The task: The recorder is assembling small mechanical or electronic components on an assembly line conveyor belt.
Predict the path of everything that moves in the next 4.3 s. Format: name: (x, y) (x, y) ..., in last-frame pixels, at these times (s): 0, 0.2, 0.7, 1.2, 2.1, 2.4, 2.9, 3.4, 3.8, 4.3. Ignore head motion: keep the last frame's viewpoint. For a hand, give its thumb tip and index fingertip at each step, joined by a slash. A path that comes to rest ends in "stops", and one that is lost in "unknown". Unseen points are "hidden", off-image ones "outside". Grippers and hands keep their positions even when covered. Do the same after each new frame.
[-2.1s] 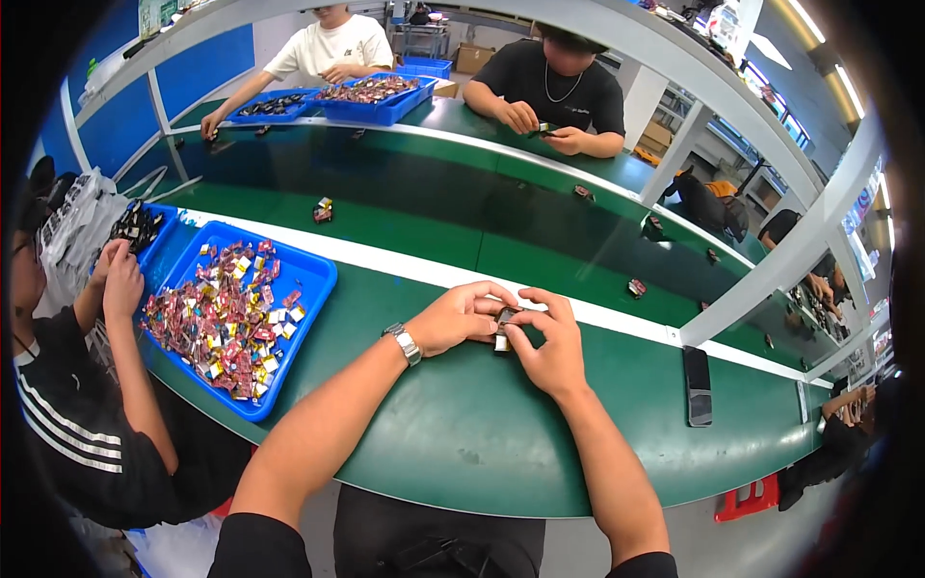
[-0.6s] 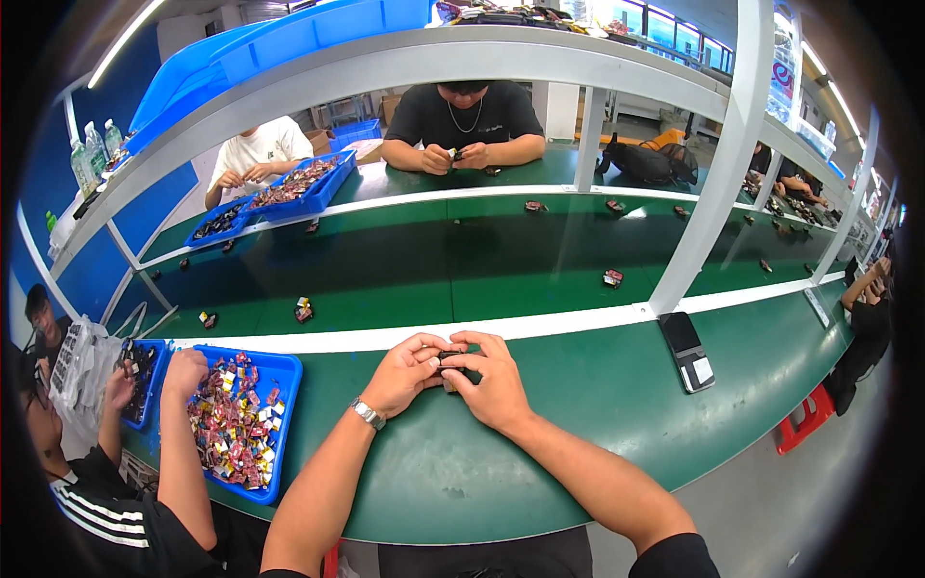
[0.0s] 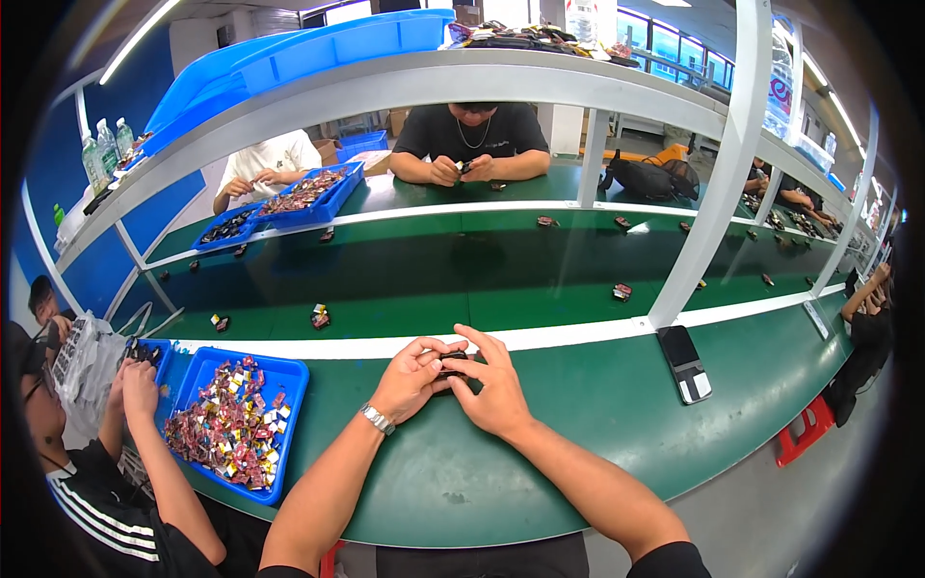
small black housing with red circuit board and battery: (455, 364) (457, 368) (454, 363) (455, 362) (457, 368) (460, 367) (457, 365) (456, 363) (464, 292) (502, 293)
small black housing with red circuit board and battery: (319, 315) (319, 315) (319, 315) (319, 315) (319, 315) (319, 315) (319, 315) (319, 315) (319, 315) (391, 309)
left hand: (441, 360)/(444, 349) (442, 364)/(445, 352) (443, 360)/(444, 347) (446, 358)/(452, 347) (449, 359)/(454, 349) (452, 359)/(456, 349) (450, 359)/(454, 349) (448, 354)/(452, 343) (412, 328)/(417, 329) (380, 326)/(385, 333)
right hand: (455, 377)/(447, 363) (460, 378)/(454, 365) (457, 374)/(451, 361) (462, 371)/(458, 360) (464, 366)/(464, 358) (469, 360)/(470, 352) (464, 364)/(467, 355) (455, 371)/(460, 349) (466, 297)/(468, 288) (397, 322)/(407, 308)

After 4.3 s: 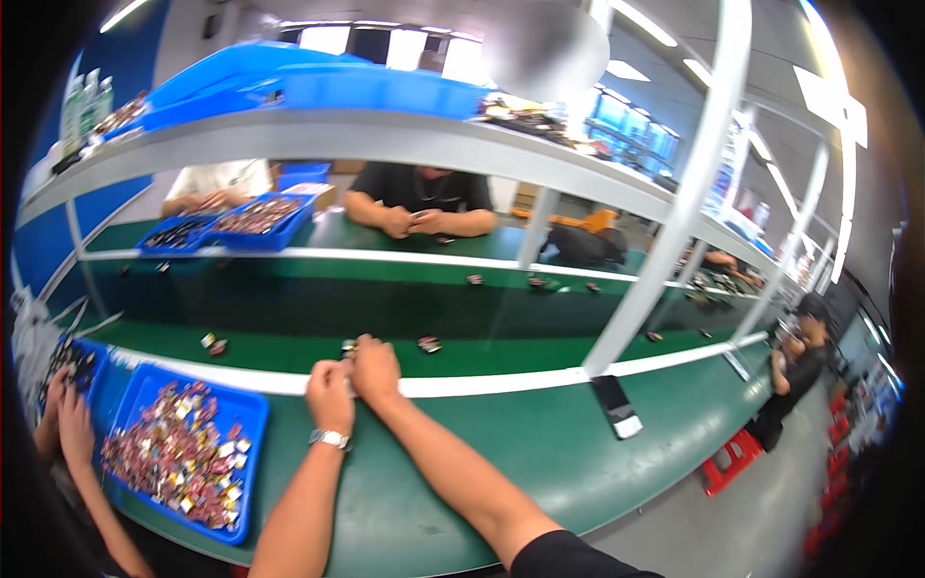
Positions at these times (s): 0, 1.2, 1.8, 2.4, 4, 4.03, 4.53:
small black housing with red circuit board and battery: (350, 348) (496, 405) (501, 410) (469, 405) (473, 402) (472, 400) (488, 395)
left hand: (340, 364)/(344, 371) (390, 401)/(397, 383) (390, 406)/(398, 385) (407, 414)/(413, 391) (403, 408)/(409, 394) stops
right hand: (350, 361)/(362, 349) (411, 408)/(411, 398) (412, 407)/(414, 398) (422, 410)/(420, 404) (416, 417)/(415, 410) stops

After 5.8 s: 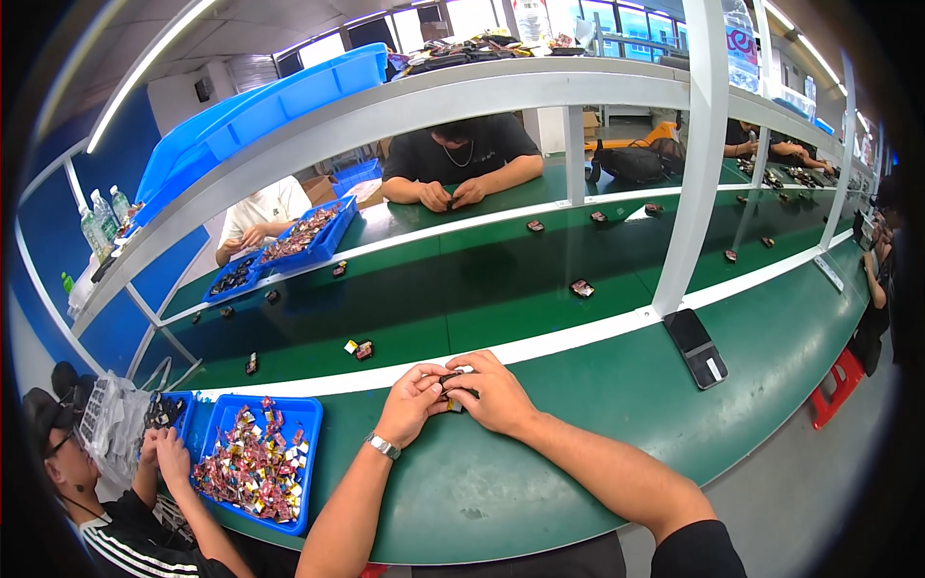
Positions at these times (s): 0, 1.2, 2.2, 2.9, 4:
small black housing with red circuit board and battery: (451, 387) (462, 368) (469, 364) (481, 363) (448, 380)
left hand: (440, 384)/(445, 371) (444, 372)/(452, 362) (458, 369)/(461, 359) (471, 366)/(475, 357) (438, 381)/(442, 368)
right hand: (455, 394)/(449, 386) (457, 390)/(446, 377) (472, 379)/(465, 370) (482, 374)/(475, 367) (454, 390)/(448, 379)

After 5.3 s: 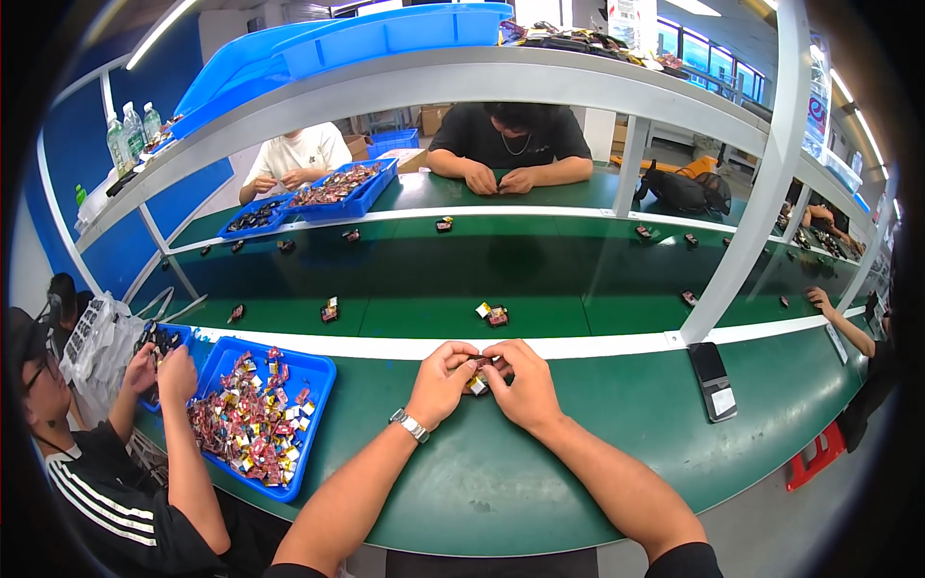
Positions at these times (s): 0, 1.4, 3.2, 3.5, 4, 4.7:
small black housing with red circuit board and battery: (481, 371) (479, 360) (596, 308) stops
small black housing with red circuit board and battery: (494, 315) (494, 315) (547, 311) (526, 335) (487, 401) (485, 389)
left hand: (475, 362)/(477, 354) (470, 362)/(477, 352) (528, 476)/(518, 474) (520, 457)/(513, 455) (478, 380)/(491, 377) (478, 391)/(488, 375)
right hand: (489, 368)/(490, 355) (480, 376)/(482, 360) (550, 319)/(563, 300) (529, 346)/(535, 320) (504, 407)/(494, 375) (496, 401)/(493, 392)

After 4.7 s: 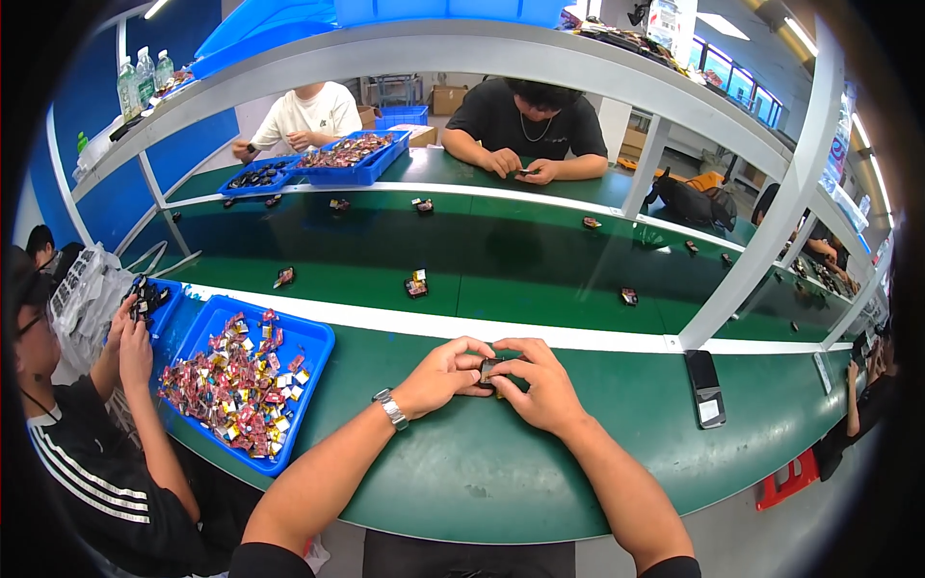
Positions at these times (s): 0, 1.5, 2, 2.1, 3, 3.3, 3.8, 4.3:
left hand: (480, 373)/(491, 357) (471, 367)/(480, 356) (474, 366)/(479, 355) (471, 367)/(474, 356) (469, 365)/(472, 353) (467, 362)/(470, 350) (473, 359)/(476, 349) (476, 360)/(479, 351)
right hand: (498, 384)/(495, 375) (485, 380)/(481, 369) (483, 379)/(478, 366) (483, 380)/(477, 368) (482, 379)/(476, 368) (480, 378)/(474, 363) (491, 371)/(492, 362) (488, 371)/(492, 360)

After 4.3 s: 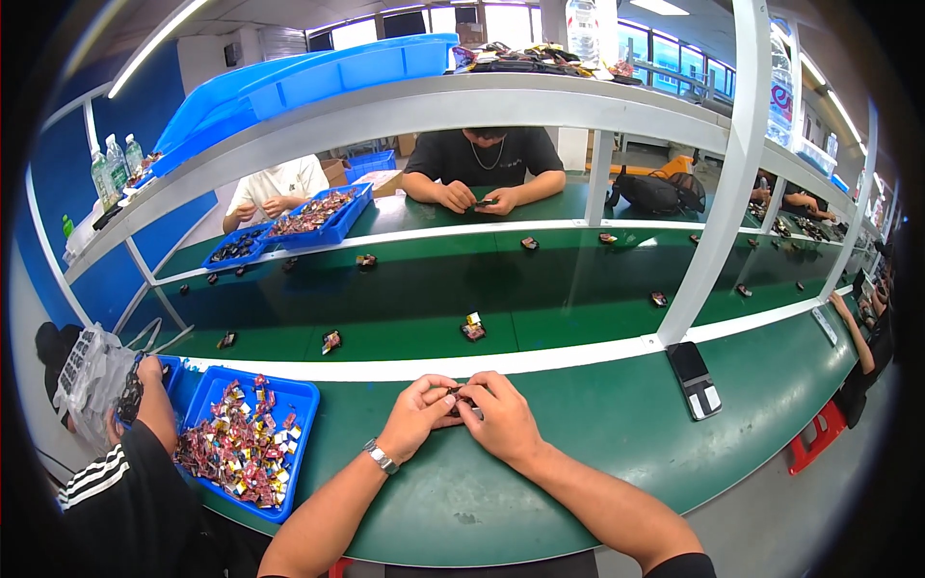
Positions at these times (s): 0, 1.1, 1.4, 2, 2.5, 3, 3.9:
small black housing with red circuit board and battery: (461, 400) (557, 318) (553, 308) (574, 317) stops
small black housing with red circuit board and battery: (473, 328) (473, 328) (473, 328) (488, 367) (433, 401) stops
left hand: (451, 395)/(454, 387) (464, 381)/(464, 370) (448, 384)/(454, 381) (454, 373)/(459, 372) (449, 389)/(463, 374) (453, 393)/(463, 379) (454, 395)/(459, 380)
right hand: (463, 404)/(464, 394) (562, 307)/(564, 305) (562, 299)/(570, 286) (506, 368)/(518, 336) (466, 402)/(465, 377) (468, 397)/(463, 385) (469, 398)/(466, 390)

